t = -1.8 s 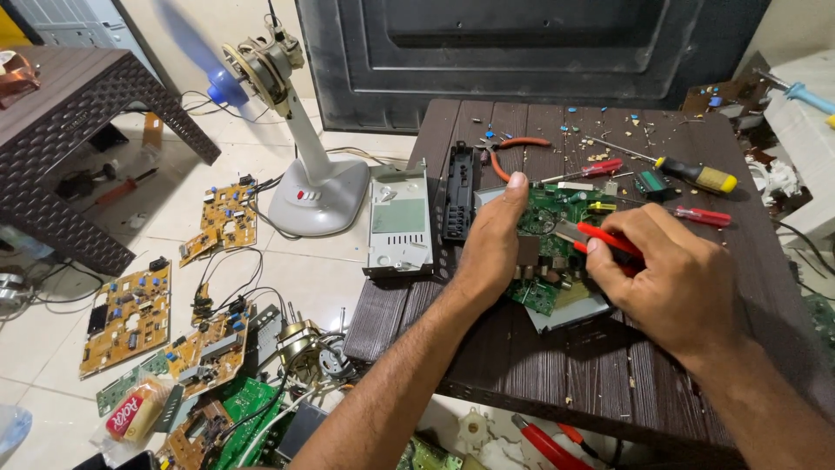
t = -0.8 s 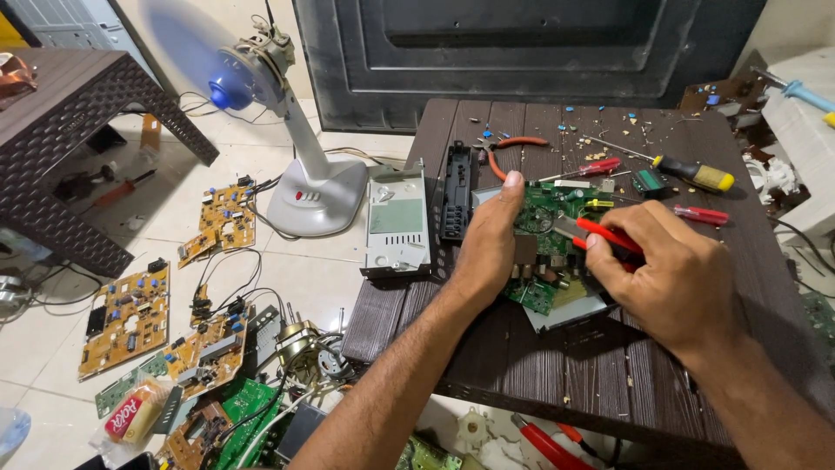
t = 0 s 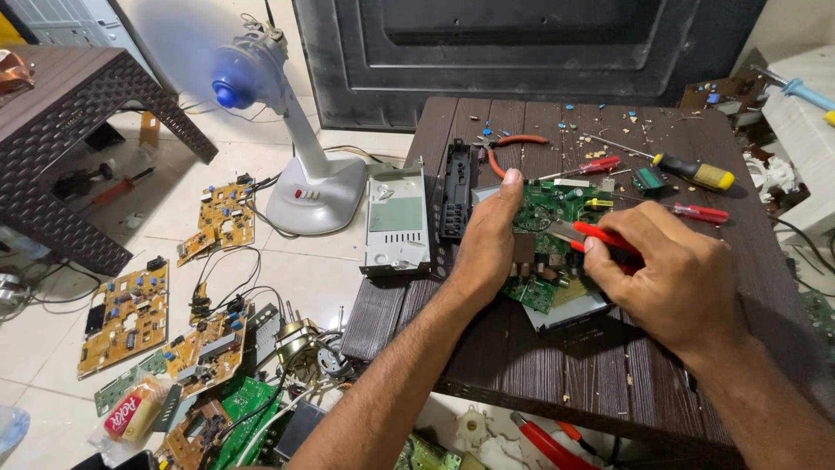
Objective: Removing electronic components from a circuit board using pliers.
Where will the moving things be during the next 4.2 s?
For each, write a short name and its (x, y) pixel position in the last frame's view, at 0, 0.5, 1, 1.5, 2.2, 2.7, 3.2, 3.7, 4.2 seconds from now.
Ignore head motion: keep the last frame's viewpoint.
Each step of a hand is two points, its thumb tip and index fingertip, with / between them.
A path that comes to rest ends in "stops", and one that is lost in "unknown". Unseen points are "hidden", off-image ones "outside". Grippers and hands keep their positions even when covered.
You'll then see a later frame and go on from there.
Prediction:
left hand: (506, 178)/(528, 198) (507, 179)/(516, 188) (505, 179)/(518, 189) (507, 181)/(514, 188) (505, 175)/(537, 218) (506, 179)/(524, 195) (504, 180)/(512, 186) stops

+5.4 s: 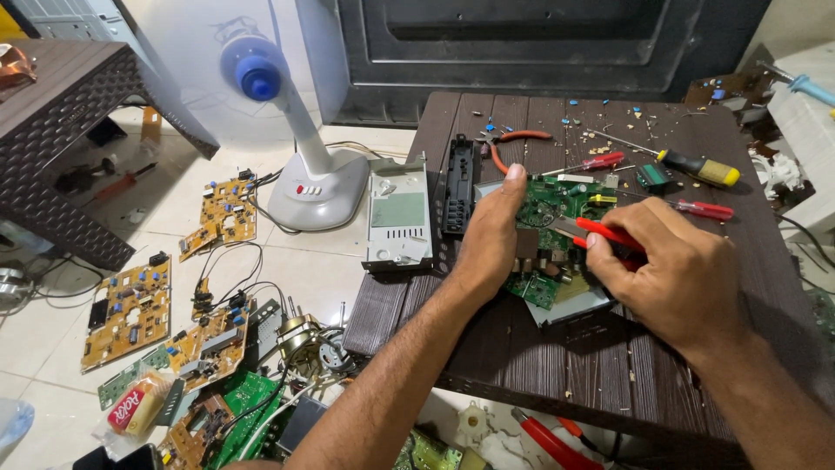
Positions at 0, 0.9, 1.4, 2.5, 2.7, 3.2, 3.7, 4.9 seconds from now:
left hand: (510, 172)/(546, 207) (510, 174)/(538, 212) (511, 172)/(534, 217) (511, 175)/(521, 180) stops
right hand: (605, 231)/(614, 224) (609, 227)/(618, 224) (610, 227)/(619, 222) (620, 219)/(631, 221) (620, 220)/(629, 216) (620, 223)/(629, 219) (616, 222)/(625, 220) (608, 227)/(619, 223)

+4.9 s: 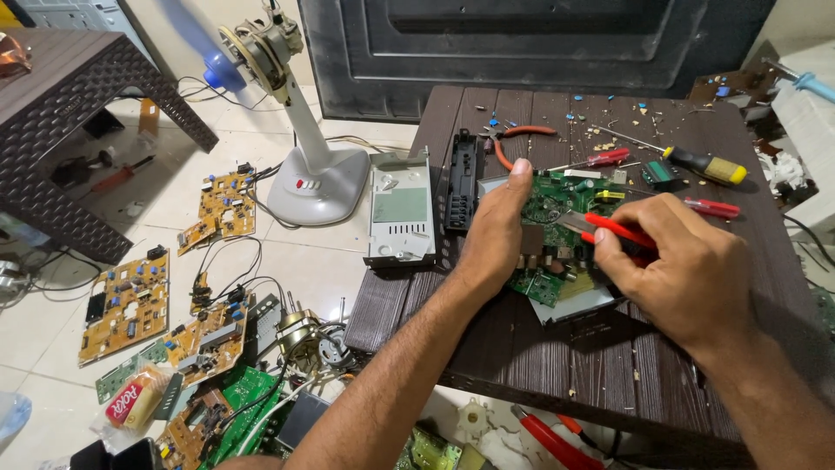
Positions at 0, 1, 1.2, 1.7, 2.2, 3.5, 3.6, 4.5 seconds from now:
green circuit board with yellow transformer: (571, 218) (572, 218) (572, 219) (571, 219) (570, 216) (587, 186) stops
red utility knife: (614, 232) (624, 226) (622, 227) (618, 231) (640, 217) (628, 219) stops
left hand: (518, 172)/(524, 179) (516, 171)/(523, 176) (516, 170)/(524, 179) (516, 170)/(524, 179) (509, 169)/(524, 174) (516, 188)/(563, 151) stops
right hand: (613, 225)/(624, 220) (625, 219)/(635, 220) (624, 220)/(634, 221) (619, 223)/(629, 224) (639, 207)/(652, 205) (616, 216)/(634, 201) stops

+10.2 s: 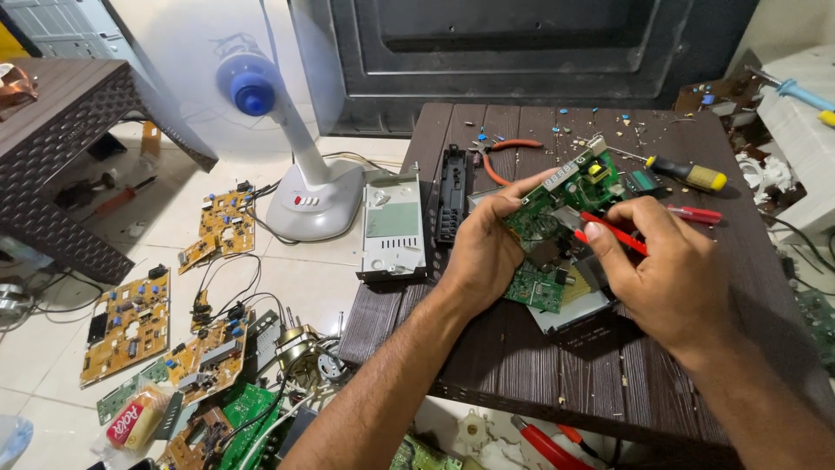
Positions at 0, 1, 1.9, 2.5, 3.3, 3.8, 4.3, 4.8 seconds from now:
green circuit board with yellow transformer: (573, 208) (569, 205) (573, 207) (561, 195) (553, 223) (549, 208) (541, 189) (539, 198)
red utility knife: (607, 232) (607, 235) (608, 231) (626, 223) (624, 228) (609, 235) (595, 246) (623, 228)
left hand: (513, 206)/(554, 173) (509, 204)/(551, 172) (512, 207)/(553, 171) (488, 178)/(534, 170) (477, 173)/(524, 171) (485, 175)/(519, 175) (475, 171)/(517, 160) (476, 172)/(518, 160)
right hand: (599, 227)/(615, 219) (599, 231)/(613, 222) (599, 224)/(616, 218) (617, 216)/(636, 209) (613, 225)/(630, 203) (600, 231)/(603, 208) (585, 241)/(588, 222) (605, 229)/(611, 210)

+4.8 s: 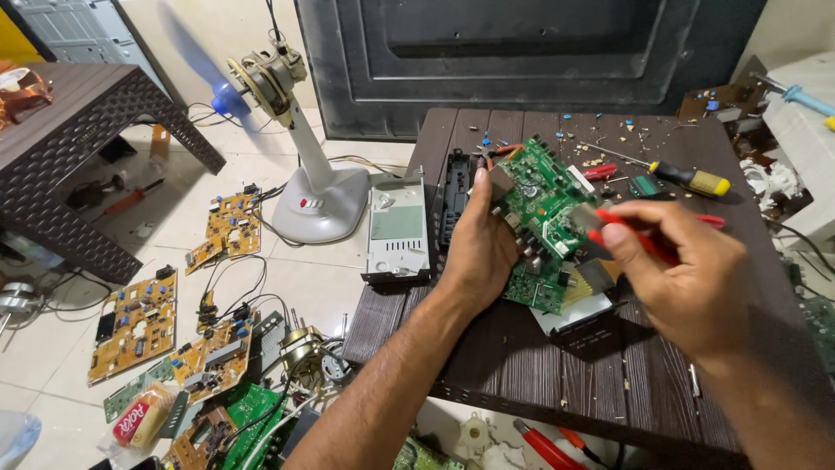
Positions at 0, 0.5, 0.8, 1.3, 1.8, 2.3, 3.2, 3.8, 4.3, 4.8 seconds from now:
green circuit board with yellow transformer: (543, 201) (553, 228) (554, 233) (557, 242) (562, 249) stops
left hand: (481, 175)/(523, 163) (498, 182)/(535, 208) (504, 185)/(541, 213) (506, 189)/(542, 218) (514, 188)/(550, 228) (518, 188)/(556, 226) (536, 220)/(541, 222) (554, 217)/(548, 221) (541, 204)/(552, 217) (527, 192)/(548, 233)
right hand: (609, 232)/(614, 213) (608, 225)/(619, 207) (610, 222)/(618, 204) (615, 223)/(623, 216) (606, 233)/(615, 223) (606, 232)/(611, 221) (621, 224)/(631, 216) (619, 228)/(632, 221) (613, 229)/(627, 218) (615, 228)/(624, 221)

